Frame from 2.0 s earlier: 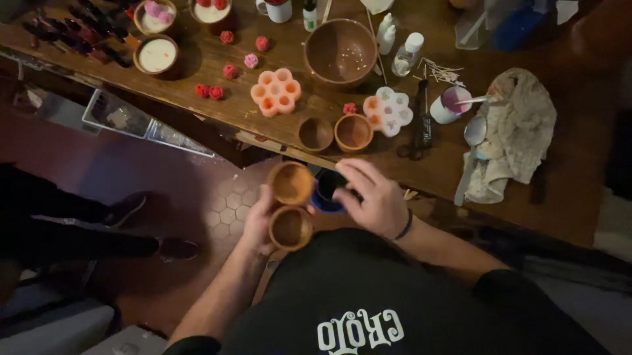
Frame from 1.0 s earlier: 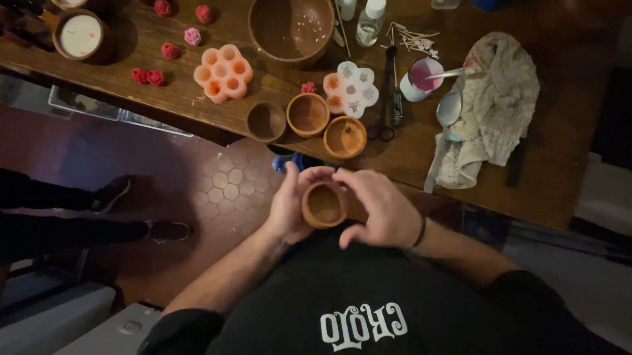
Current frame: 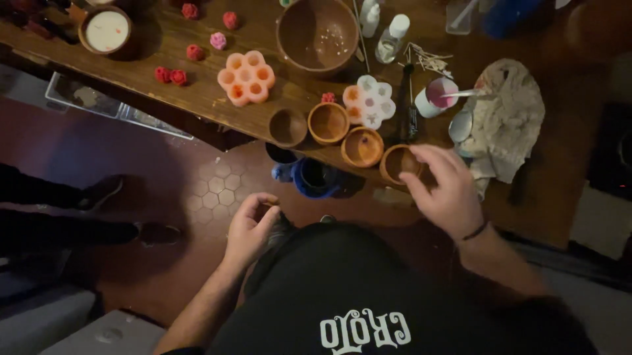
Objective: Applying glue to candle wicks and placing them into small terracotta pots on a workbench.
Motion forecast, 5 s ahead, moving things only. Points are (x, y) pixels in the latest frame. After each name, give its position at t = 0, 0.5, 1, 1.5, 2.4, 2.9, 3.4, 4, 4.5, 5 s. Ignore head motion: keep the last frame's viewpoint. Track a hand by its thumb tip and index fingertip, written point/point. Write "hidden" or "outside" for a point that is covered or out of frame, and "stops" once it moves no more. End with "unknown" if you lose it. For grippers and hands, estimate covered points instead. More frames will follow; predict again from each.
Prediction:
large brown bowl: (317, 35) (310, 30) (466, 15) (587, 158) (555, 136) (559, 132) (564, 127) stops
stained beige rag: (506, 118) (506, 118) (506, 118) (506, 118) (503, 94) (497, 80) stops
white cup of pink wax: (436, 98) (436, 98) (436, 98) (436, 98) (436, 98) (436, 98) (425, 94) (412, 14) (417, 9) (417, 9)
left hand: (277, 209)/(276, 199) (242, 172)/(245, 167) (209, 111)/(213, 105) (441, 146)/(460, 116) (537, 45)/(533, 46) (387, 157)/(375, 144) (323, 223)/(324, 215) (267, 173)/(267, 163) (244, 145)/(245, 136) (237, 118)/(202, 69)
right hand: (399, 173)/(411, 145) (316, 84)/(323, 77) (478, 97)/(491, 71) outside/(615, 200) (594, 157)/(566, 169) (580, 129)/(601, 126) (435, 98)/(427, 79) (421, 19)/outside (318, 98)/(309, 97) (324, 106)/(324, 100)

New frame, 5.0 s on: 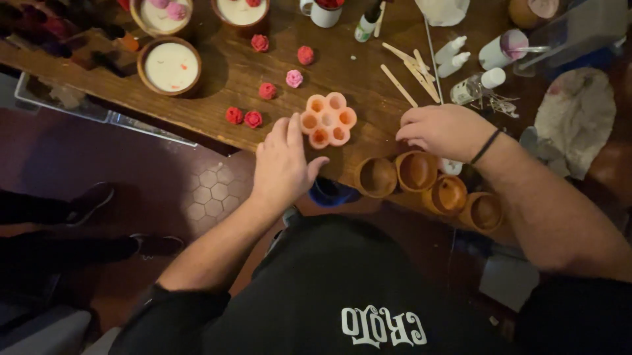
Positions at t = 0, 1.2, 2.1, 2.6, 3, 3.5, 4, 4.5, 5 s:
pink flower-shaped silicone mold: (328, 119) (322, 111) (288, 58) (288, 58) (314, 72) (441, 81) (572, 247) (611, 280) (629, 245)
white flower-shaped silicone mold: (451, 165) (451, 165) (451, 165) (451, 165) (451, 165) (451, 157) (451, 148) (428, 143) (470, 132)
red wax rose: (267, 91) (267, 91) (262, 92) (249, 65) stops
red wax rose: (253, 119) (253, 121) (242, 102) (236, 91) stops
left hand: (324, 161)/(296, 113) (256, 139)/(245, 111) (235, 98)/(230, 87) (228, 123)/(229, 107) (237, 147)/(245, 138) (283, 143)/(292, 139) (438, 157)/(443, 127) (429, 140)/(429, 120) (469, 140)/(455, 123)
right hand: (407, 145)/(405, 139) (305, 106)/(292, 82) (269, 106)/(269, 89) (329, 66)/(337, 47) (328, 91)/(339, 93) (435, 106)/(408, 100) (571, 248)/(555, 253) (601, 278)/(586, 279) (600, 230)/(595, 218)

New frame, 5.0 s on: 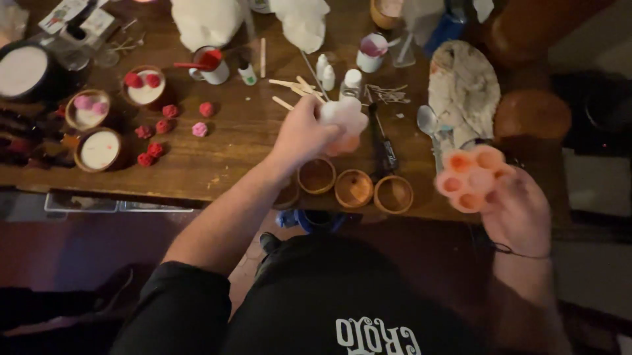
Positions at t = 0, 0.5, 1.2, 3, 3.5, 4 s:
pink flower-shaped silicone mold: (474, 178) (320, 183) (140, 304) hidden hidden hidden
white flower-shaped silicone mold: (343, 124) (320, 166) (233, 270) hidden hidden hidden
left hand: (340, 131)/(324, 121) (331, 183)/(326, 168) (187, 283)/(195, 270) unknown
right hand: (499, 176)/(495, 166) (360, 171)/(365, 158) (239, 249)/(240, 230) (224, 188)/(219, 180) (225, 257)/(228, 252) (264, 253)/(266, 245)

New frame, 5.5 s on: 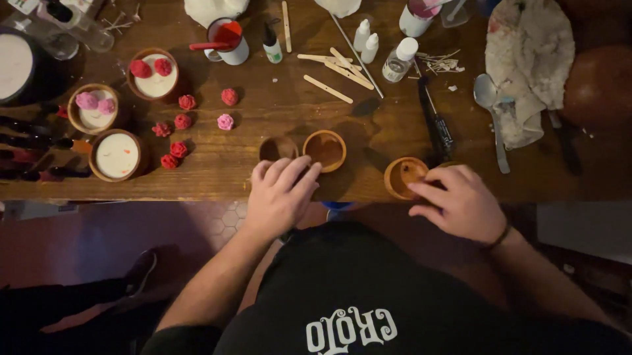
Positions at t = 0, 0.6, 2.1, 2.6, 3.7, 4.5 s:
small dark brown pot: (278, 153) (267, 146) stops
small terracotta pot: (324, 151) (316, 153) (310, 152) stops
small orange terracotta pot with dark spot: (405, 177) (360, 154) (353, 154) stops
small terracotta pot: (449, 174) (401, 151) hidden (396, 151) stops
black bowl of white wax: (14, 65) (14, 65) (14, 65) (14, 65) (14, 65) outside
left hand: (316, 183)/(320, 167) (294, 171)/(303, 158) (324, 214)/(319, 178) (251, 260)/(250, 275) (156, 235)/(165, 232) (14, 116)/outside
right hand: (408, 208)/(412, 186) (384, 171)/(387, 146) (390, 178)/(371, 164) (382, 215)/(373, 207) (183, 207)/(176, 198) (217, 194)/(214, 187)

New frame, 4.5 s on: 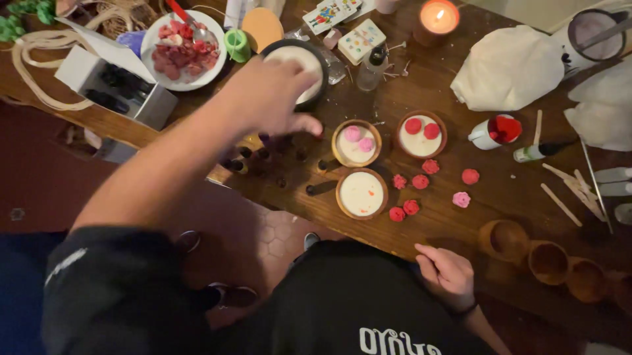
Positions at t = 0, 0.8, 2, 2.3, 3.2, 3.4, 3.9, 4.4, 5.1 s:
black bowl of white wax: (294, 72) (259, 81) (266, 69) stops
clear bottle with black cap: (371, 69) (371, 69) (371, 69) (371, 69) (369, 86) (422, 81) (438, 82) stops
left hand: (324, 136)/(308, 84) (293, 112)/(309, 65) (329, 85)/(326, 91) (367, 77)/(368, 28) (375, 97)/(371, 62) (427, 79)/(422, 62) (379, 67)/(373, 55) (372, 63)/(377, 67) (376, 63)/(384, 67)

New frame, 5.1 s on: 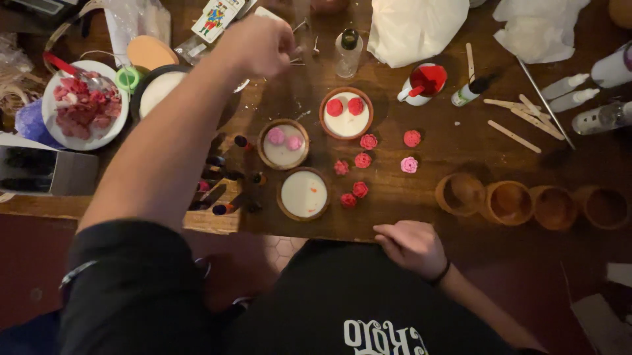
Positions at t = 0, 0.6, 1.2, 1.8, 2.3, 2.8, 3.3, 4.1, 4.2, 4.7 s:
short candle wick: hidden (375, 253) (459, 259) (491, 296) (446, 300) (318, 275) (263, 271) (272, 256) (286, 249) (418, 239)
left hand: (275, 57)/(288, 55) (368, 254)/(365, 259) (447, 270)/(438, 278) (482, 303)/(473, 308) (434, 309)/(428, 315) (324, 282)/(324, 283) (260, 282)/(262, 283) (267, 265)/(272, 268) (283, 258)/(286, 259) (412, 248)/(413, 251)
right hand: (377, 237)/(376, 230) (383, 262)/(381, 252) (540, 247)/(536, 252) (501, 296)/(498, 288) (459, 294)/(458, 287) (312, 279)/(316, 273) (245, 73)/(237, 72) (276, 84)/(278, 90) (304, 129)/(301, 125) (430, 229)/(423, 228)

